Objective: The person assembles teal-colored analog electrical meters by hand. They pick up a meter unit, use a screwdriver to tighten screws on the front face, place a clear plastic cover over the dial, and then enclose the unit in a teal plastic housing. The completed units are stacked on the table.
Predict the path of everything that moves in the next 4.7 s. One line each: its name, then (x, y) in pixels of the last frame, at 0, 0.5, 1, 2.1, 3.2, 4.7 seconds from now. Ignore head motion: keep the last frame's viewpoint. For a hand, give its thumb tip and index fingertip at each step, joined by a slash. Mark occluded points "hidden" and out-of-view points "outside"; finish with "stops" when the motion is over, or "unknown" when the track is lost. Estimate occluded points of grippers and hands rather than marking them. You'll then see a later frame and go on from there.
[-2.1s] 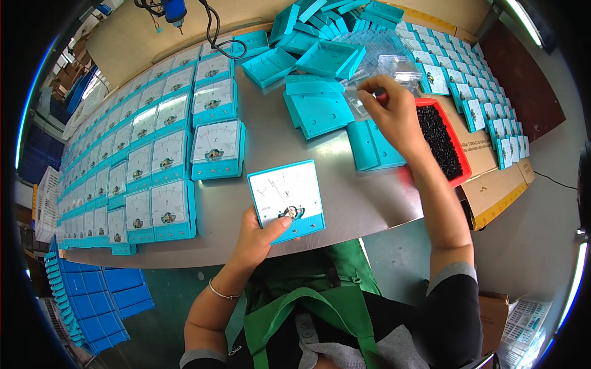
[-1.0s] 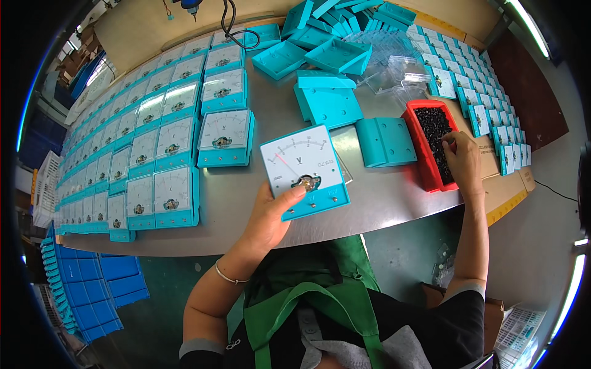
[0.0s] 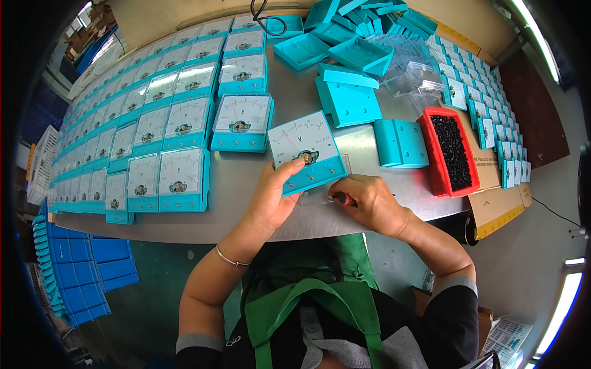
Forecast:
teal voltmeter with white dial: (307, 153) (303, 156) (291, 153) (294, 154) (285, 174) (307, 206)
red-handled screwdriver: (341, 197) (340, 189) hidden (367, 180) (379, 171) (377, 206)
clear plastic cover: (328, 184) (328, 184) (328, 184) (328, 184) (328, 184) (307, 197)
left hand: (299, 161)/(306, 147) (294, 164)/(304, 149) (276, 162)/(290, 147) (278, 164)/(293, 149) (285, 192)/(283, 168) (305, 226)/(309, 201)
right hand: (341, 202)/(339, 199) (334, 203)/(337, 194) (332, 202)/(316, 178) (348, 172)/(341, 167) (355, 164)/(357, 168) (350, 214)/(343, 186)

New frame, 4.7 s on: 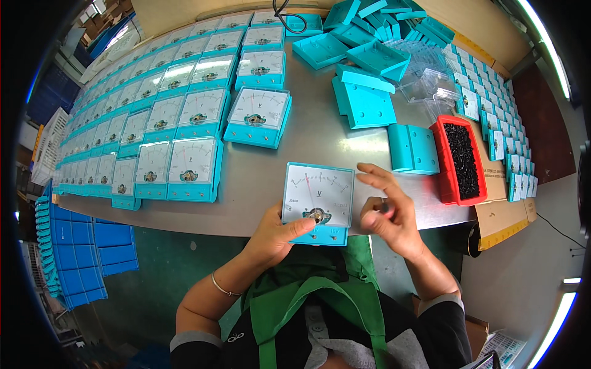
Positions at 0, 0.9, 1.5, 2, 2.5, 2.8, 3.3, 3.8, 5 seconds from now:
teal voltmeter with white dial: (318, 203) (336, 216) (331, 213) (333, 212) (339, 214) (345, 222) (349, 225) (346, 224) (311, 199)
red-handled screwdriver: (387, 208) hidden hidden (377, 232) (376, 232) hidden hidden hidden hidden
clear plastic cover: (319, 195) (337, 206) (333, 205) (334, 204) (339, 205) (346, 214) (351, 217) (348, 216) (292, 190)
teal plastic housing: (413, 149) (413, 149) (413, 149) (413, 149) (413, 149) (413, 149) (413, 149) (413, 149) (371, 175)
left hand: (314, 223)/(319, 198) (324, 232)/(334, 205) (320, 230)/(330, 206) (324, 229)/(332, 205) (328, 233)/(337, 204) (332, 242)/(340, 212) (337, 244)/(345, 215) (333, 243)/(342, 216) (310, 200)/(306, 152)
right hand: (359, 214)/(355, 186) (334, 235)/(330, 226) (332, 236)/(329, 227) (365, 226)/(351, 226) (370, 212)/(354, 216) (348, 222)/(329, 212) (347, 227)/(331, 215) (346, 225)/(329, 215) (378, 209)/(379, 190)

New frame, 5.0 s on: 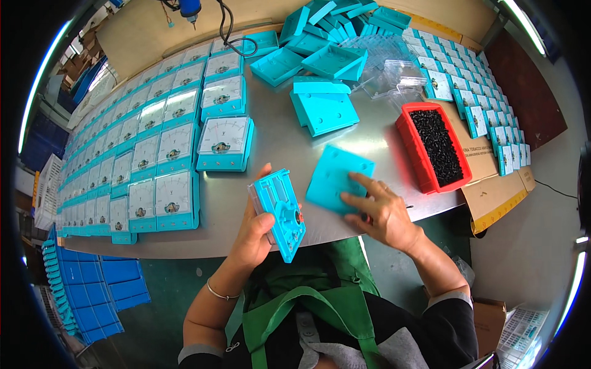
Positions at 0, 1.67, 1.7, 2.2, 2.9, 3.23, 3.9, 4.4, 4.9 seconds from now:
teal voltmeter with white dial: (278, 214) (264, 214) (260, 209) (248, 210) (220, 190) stops
teal voltmeter with white dial: (440, 85) (440, 85) (440, 85) (440, 85) (439, 85) (439, 85) (306, 169) (309, 205) (322, 215)
red-handled screwdriver: hidden (311, 217) (309, 217) (291, 181) hidden hidden (362, 193) (352, 180) (352, 196)
clear plastic cover: (259, 208) (254, 211) (250, 209) (249, 204) (220, 183) stops
teal plastic housing: (340, 180) (278, 205) (274, 201) (265, 242) (244, 199) (246, 194) stops
left hand: (273, 216)/(272, 170) (286, 243)/(253, 171) (286, 241)/(248, 172) (280, 248)/(267, 213) (249, 225)/(243, 185) (293, 250)/(301, 230) (295, 180)/(315, 170) (309, 218)/(315, 206) (321, 232)/(321, 218)
right hand: (355, 212)/(351, 194) (298, 254)/(282, 187) (294, 251)/(279, 186) (271, 192)/(273, 171) (423, 85)/(422, 78) (428, 99)/(440, 88) (351, 198)/(346, 179) (368, 160)/(359, 158) (367, 153)/(357, 157)

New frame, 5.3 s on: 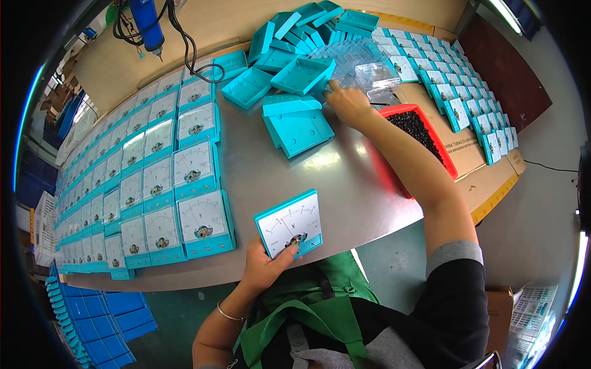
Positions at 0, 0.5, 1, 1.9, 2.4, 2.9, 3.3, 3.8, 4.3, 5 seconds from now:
teal voltmeter with white dial: (290, 227) (294, 240) (341, 261) (337, 263) (337, 265) (338, 264) (336, 263) (336, 265) (282, 243) (305, 236)
red-handled screwdriver: (353, 169) (371, 125) (364, 158) (348, 217) (348, 230) (341, 203) (361, 201) (365, 212) (357, 206) (347, 227)
clear plastic cover: hidden (337, 125) (322, 208) (322, 208) (322, 208) (322, 208) (322, 208) (322, 208) (330, 207) (304, 224)
small black screw: hidden hidden hidden hidden hidden hidden (330, 225) (330, 225) (335, 224) (308, 240)
left hand: (294, 248)/(294, 232) (296, 261)/(297, 243) (331, 277)/(341, 253) (333, 279)/(338, 251) (328, 278)/(339, 255) (327, 277)/(335, 255) (325, 277)/(334, 256) (328, 281)/(336, 256) (288, 260)/(290, 237) (265, 228)/(298, 224)
right hand: (335, 102)/(333, 97) (368, 131)/(358, 120) (343, 174)/(331, 168) (343, 223)/(341, 215) (336, 231)/(339, 225) (325, 219)/(327, 199) (346, 185)/(340, 178) (348, 194)/(342, 192) (342, 219)/(337, 189) (327, 251)/(315, 217)

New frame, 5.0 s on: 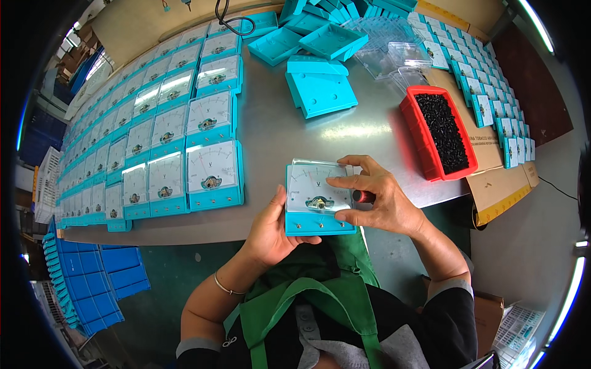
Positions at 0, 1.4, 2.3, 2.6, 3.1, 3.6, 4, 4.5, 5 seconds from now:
teal voltmeter with white dial: (319, 198) (324, 209) (315, 212) (333, 218) (326, 193) (268, 185) (266, 198) (295, 202) (286, 210)
red-handled screwdriver: (364, 196) hidden (390, 193) (358, 182) (372, 209) (315, 218) (405, 182) (375, 195) (335, 212)
clear plastic cover: (319, 186) (326, 200) (324, 206) (338, 211) (326, 186) (264, 194) (251, 201) (276, 196) (278, 208)
teal plastic housing: (325, 94) (325, 94) (325, 94) (325, 94) (325, 94) (325, 94) (340, 142) (344, 180) (308, 202)
left hand: (276, 186)/(312, 187) (306, 224)/(324, 207) (309, 231)/(304, 184) (315, 240)/(315, 196) (318, 220)/(281, 160) (299, 218)/(244, 153) (274, 220)/(257, 154) (297, 221)/(286, 155) (309, 237)/(281, 160)
right hand: (340, 219)/(332, 181) (329, 229)/(322, 220) (356, 195)/(349, 172) (340, 195)/(343, 182) (345, 224)/(348, 216) (301, 221)/(308, 192) (334, 188)/(334, 145) (358, 196)/(337, 154) (317, 249)/(315, 168)

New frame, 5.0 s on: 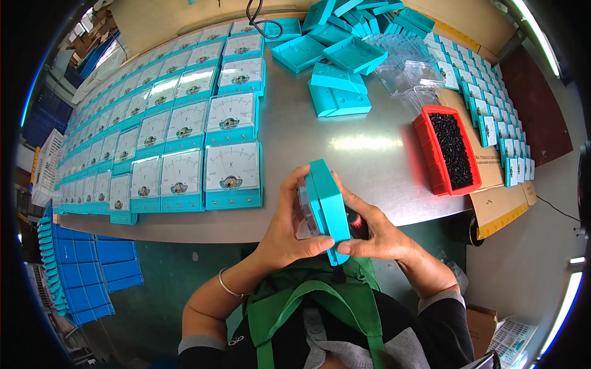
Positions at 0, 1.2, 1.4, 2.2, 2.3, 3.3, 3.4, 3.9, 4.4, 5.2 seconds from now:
teal voltmeter with white dial: (319, 214) (279, 176) (265, 163) (297, 74) (296, 76) (288, 30) stops
teal voltmeter with white dial: (448, 76) (448, 76) (448, 76) (448, 76) (448, 76) (448, 76) (444, 72) (444, 73) (464, 72) (327, 189)
red-handled screwdriver: (354, 220) hidden hidden (358, 51) (342, 44) hidden hidden hidden hidden (407, 153)
clear plastic cover: (307, 212) (276, 160) (262, 145) (300, 66) (299, 67) (289, 25) stops
teal plastic housing: (331, 208) (299, 193) (282, 183) (303, 98) (304, 100) (290, 41) stops
teal plastic housing: (298, 53) (288, 61) (292, 67) hidden hidden hidden hidden hidden hidden hidden
teal plastic housing: (282, 30) (282, 30) (282, 30) (291, 24) (289, 26) (332, 32) stops
teal plastic housing: hidden hidden hidden (400, 151) (400, 151) (400, 151) (400, 151) (400, 151) (400, 151) (388, 117)
left hand: (330, 242)/(305, 167) (278, 215)/(261, 175) (256, 206)/(242, 168) (277, 103)/(298, 75) (276, 104)/(298, 77) (303, 103)/(313, 80) (305, 113)/(315, 89) (301, 142)/(313, 114) (315, 177)/(322, 146) (307, 205)/(313, 191)
right hand: (335, 254)/(336, 177) (287, 56)/(291, 36) (277, 53)/(287, 36) (317, 58)/(313, 53) (306, 53)/(303, 51) (440, 89)/(448, 82) (437, 87)/(447, 84) (437, 91)/(445, 82) (462, 81)/(463, 78) (361, 148)/(357, 133)

